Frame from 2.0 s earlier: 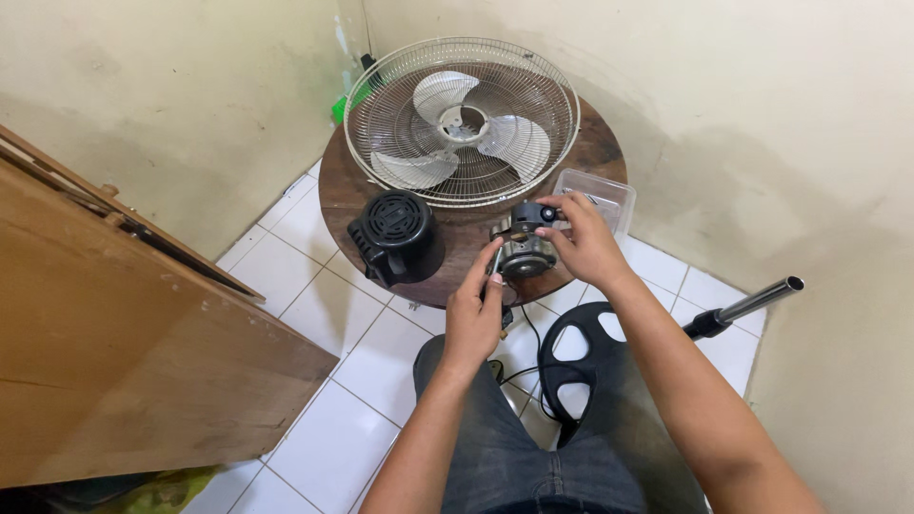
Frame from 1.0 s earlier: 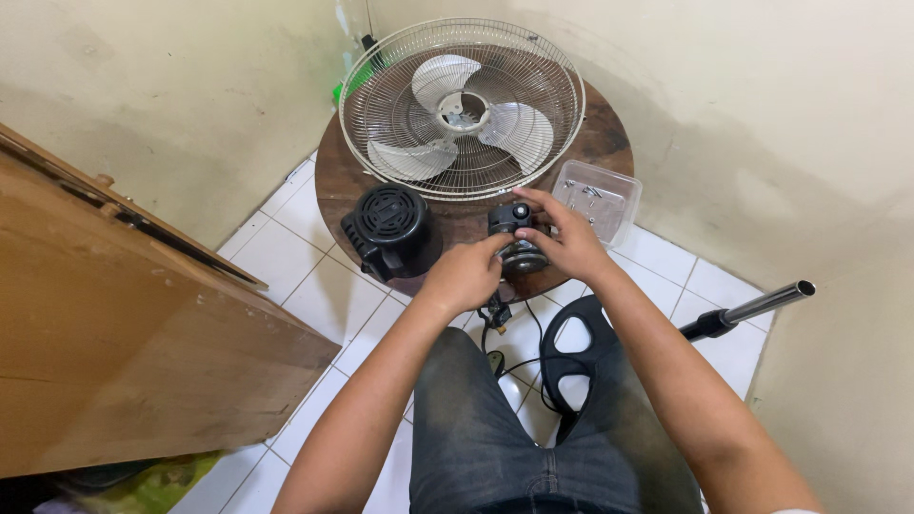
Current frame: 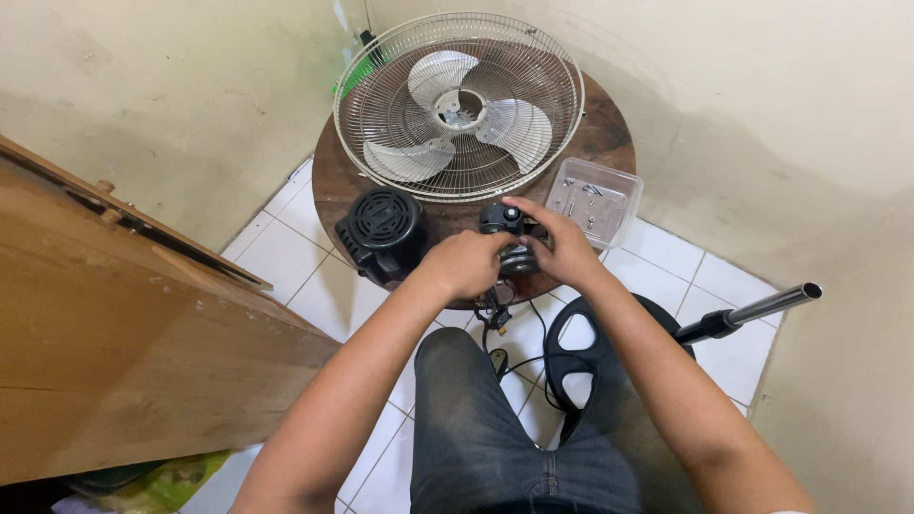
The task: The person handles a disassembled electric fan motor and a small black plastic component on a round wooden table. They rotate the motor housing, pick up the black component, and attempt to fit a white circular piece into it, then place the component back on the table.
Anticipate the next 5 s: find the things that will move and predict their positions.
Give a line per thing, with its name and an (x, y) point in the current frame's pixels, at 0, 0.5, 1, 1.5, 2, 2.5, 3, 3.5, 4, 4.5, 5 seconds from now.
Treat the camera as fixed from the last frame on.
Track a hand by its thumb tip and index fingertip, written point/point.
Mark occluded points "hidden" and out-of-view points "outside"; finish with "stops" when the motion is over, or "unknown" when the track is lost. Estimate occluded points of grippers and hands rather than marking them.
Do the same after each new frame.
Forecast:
left hand: (494, 259)/(512, 242) (495, 263)/(521, 245) (495, 268)/(505, 254) (495, 262)/(514, 234) (513, 238)/(507, 216) (523, 229)/(511, 211) (518, 230)/(507, 211) (517, 226)/(519, 201) (518, 224)/(527, 199) (520, 223)/(528, 206) (504, 221)/(502, 208)

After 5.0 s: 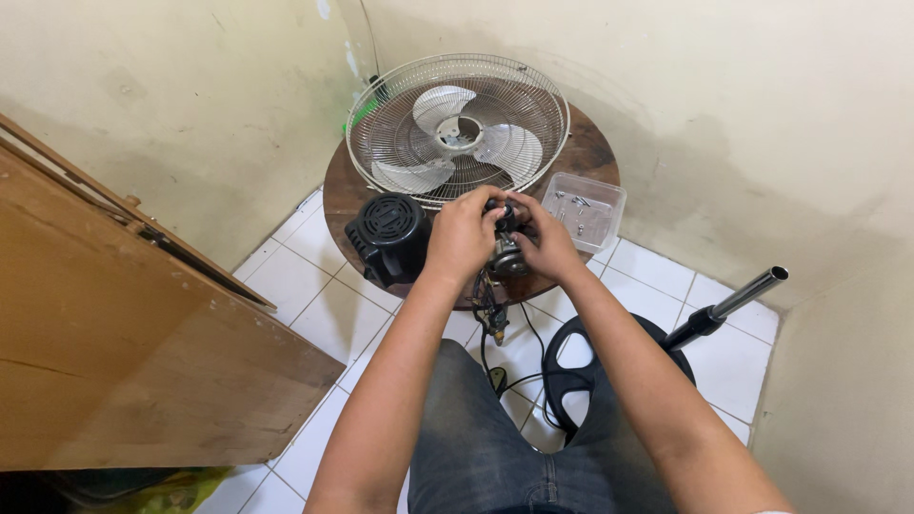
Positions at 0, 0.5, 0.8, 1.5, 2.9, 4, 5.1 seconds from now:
left hand: (501, 210)/(500, 199) (503, 211)/(506, 195) (505, 212)/(509, 193) (505, 213)/(510, 191) (513, 212)/(512, 197) (504, 207)/(511, 190) (515, 212)/(516, 185)

